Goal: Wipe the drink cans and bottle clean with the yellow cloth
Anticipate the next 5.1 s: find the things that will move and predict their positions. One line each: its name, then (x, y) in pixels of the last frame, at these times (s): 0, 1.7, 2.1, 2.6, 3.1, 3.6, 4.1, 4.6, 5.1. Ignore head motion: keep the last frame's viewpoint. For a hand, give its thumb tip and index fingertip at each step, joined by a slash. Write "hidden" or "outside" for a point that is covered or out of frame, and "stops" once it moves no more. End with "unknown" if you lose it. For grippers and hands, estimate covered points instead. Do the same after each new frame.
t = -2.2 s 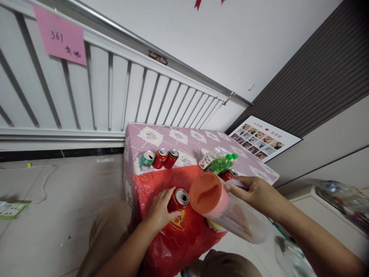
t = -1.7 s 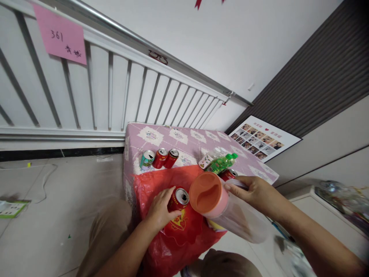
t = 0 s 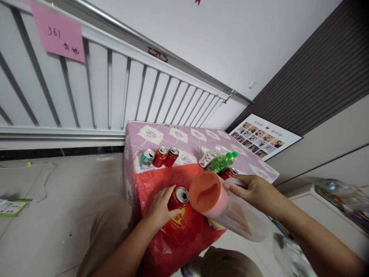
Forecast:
clear pitcher with orange lid: hidden (210, 161) (199, 158) (196, 162) stops
yellow cloth: (216, 224) (216, 224) (216, 224) (216, 224) (216, 224) (216, 224) (229, 209) (255, 212) (220, 213)

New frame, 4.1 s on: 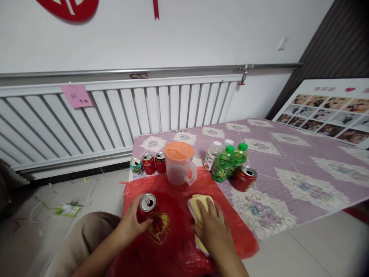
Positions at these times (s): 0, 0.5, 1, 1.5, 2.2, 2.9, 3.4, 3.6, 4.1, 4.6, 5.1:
yellow cloth: (199, 219) (198, 216) (170, 219) (159, 222) (172, 213) (166, 219) (163, 219) (168, 212) (163, 223) (163, 224) (164, 220)
right hand: (197, 224)/(196, 201) (198, 206)/(198, 188) (172, 209)/(172, 190) (157, 233)/(159, 195) (172, 204)/(175, 188) (169, 207)/(170, 192) (163, 220)/(167, 191) (169, 211)/(174, 186) (165, 220)/(165, 194) (166, 223)/(164, 196) (167, 220)/(166, 193)

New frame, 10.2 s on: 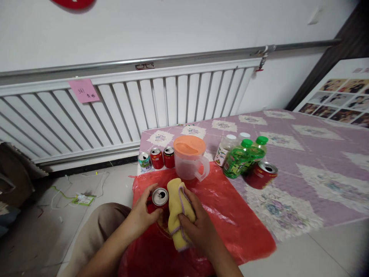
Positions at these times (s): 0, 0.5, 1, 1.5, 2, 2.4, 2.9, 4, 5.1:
yellow cloth: (180, 213) (179, 220) (181, 217) (180, 215) (181, 221) (181, 216) (181, 222) (182, 216) (187, 230)
left hand: (160, 208)/(157, 185) (162, 207)/(159, 186) (158, 211)/(161, 188) (163, 209)/(162, 187) (158, 214)/(163, 189) (165, 212)/(163, 187) (158, 215)/(164, 189) stops
right hand: (184, 214)/(182, 188) (181, 218)/(177, 192) (183, 216)/(180, 190) (183, 215)/(179, 190) (182, 217)/(177, 193) (183, 216)/(178, 191) (184, 220)/(176, 194) (184, 215)/(179, 190) (189, 227)/(182, 200)

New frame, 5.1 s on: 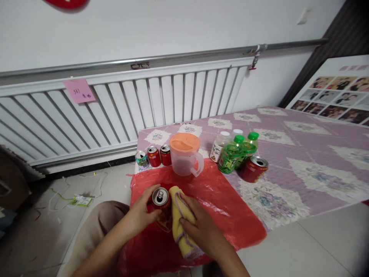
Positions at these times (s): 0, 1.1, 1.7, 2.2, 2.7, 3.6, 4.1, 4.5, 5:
yellow cloth: (183, 222) (180, 214) (178, 217) stops
right hand: (185, 219)/(178, 194) (183, 214)/(179, 189) (180, 216)/(176, 192) stops

